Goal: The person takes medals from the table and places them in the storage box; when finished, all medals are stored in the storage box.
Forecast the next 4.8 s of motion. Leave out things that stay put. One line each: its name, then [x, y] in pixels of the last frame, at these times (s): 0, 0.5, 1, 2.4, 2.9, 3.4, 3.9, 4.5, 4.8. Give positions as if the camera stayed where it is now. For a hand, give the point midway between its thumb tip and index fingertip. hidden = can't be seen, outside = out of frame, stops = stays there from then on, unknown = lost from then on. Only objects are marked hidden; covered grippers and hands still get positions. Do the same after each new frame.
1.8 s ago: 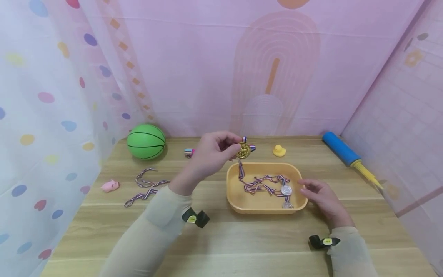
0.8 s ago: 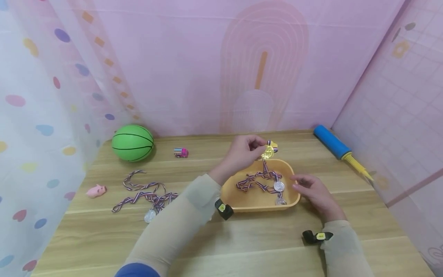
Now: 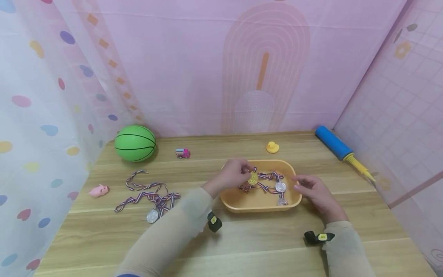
gold medal with striped ribbon: [253, 178] [265, 188] [268, 195] [269, 199] stops
left hand: [242, 173] [252, 183] [256, 191] [256, 192] [251, 181] [209, 178] [171, 193] [163, 216] [162, 213]

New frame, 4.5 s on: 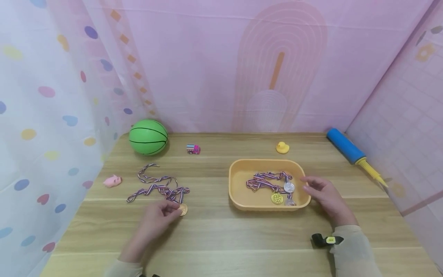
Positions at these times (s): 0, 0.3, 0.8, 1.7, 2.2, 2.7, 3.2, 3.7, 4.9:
bronze medal with striped ribbon: [182, 210] [182, 209] [181, 208] [180, 211] [182, 210] [182, 204] [183, 191] [179, 177] [188, 146]
left hand: [172, 209] [171, 206] [173, 206] [172, 210] [173, 209] [174, 202] [173, 192] [168, 176] [177, 145]

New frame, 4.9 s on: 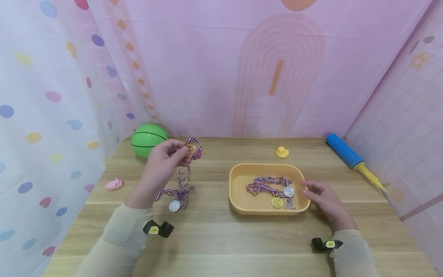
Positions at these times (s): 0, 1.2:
bronze medal with striped ribbon: [190, 149] [219, 134]
left hand: [179, 148] [206, 132]

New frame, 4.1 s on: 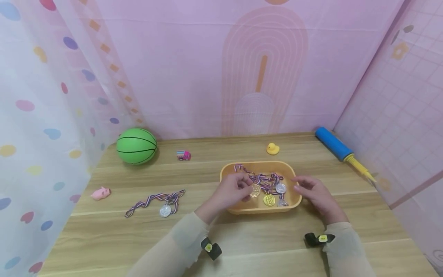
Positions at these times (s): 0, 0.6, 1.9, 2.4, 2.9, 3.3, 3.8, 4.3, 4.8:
bronze medal with striped ribbon: [255, 190] [258, 196] [256, 200] stops
left hand: [242, 187] [245, 193] [242, 195] [242, 196] [241, 191] [225, 181] [179, 185] [153, 205] [155, 209]

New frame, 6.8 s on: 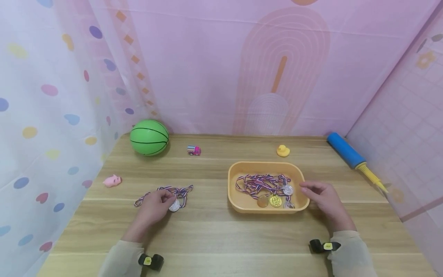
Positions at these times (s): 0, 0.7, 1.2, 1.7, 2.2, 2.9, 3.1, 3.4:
silver medal with striped ribbon: [174, 205] [176, 196] [177, 183] [185, 175] [199, 166] [221, 157] [229, 152] [243, 147]
left hand: [165, 198] [166, 188] [168, 176] [176, 168] [189, 159] [211, 148] [218, 145] [232, 139]

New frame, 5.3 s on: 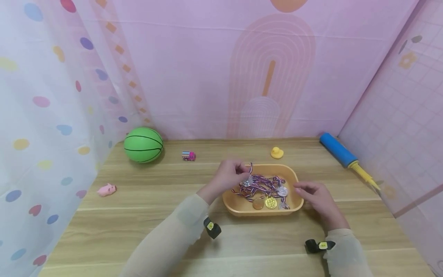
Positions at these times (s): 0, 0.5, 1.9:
silver medal with striped ribbon: [247, 180] [247, 191] [242, 202]
left hand: [238, 174] [235, 185] [231, 193]

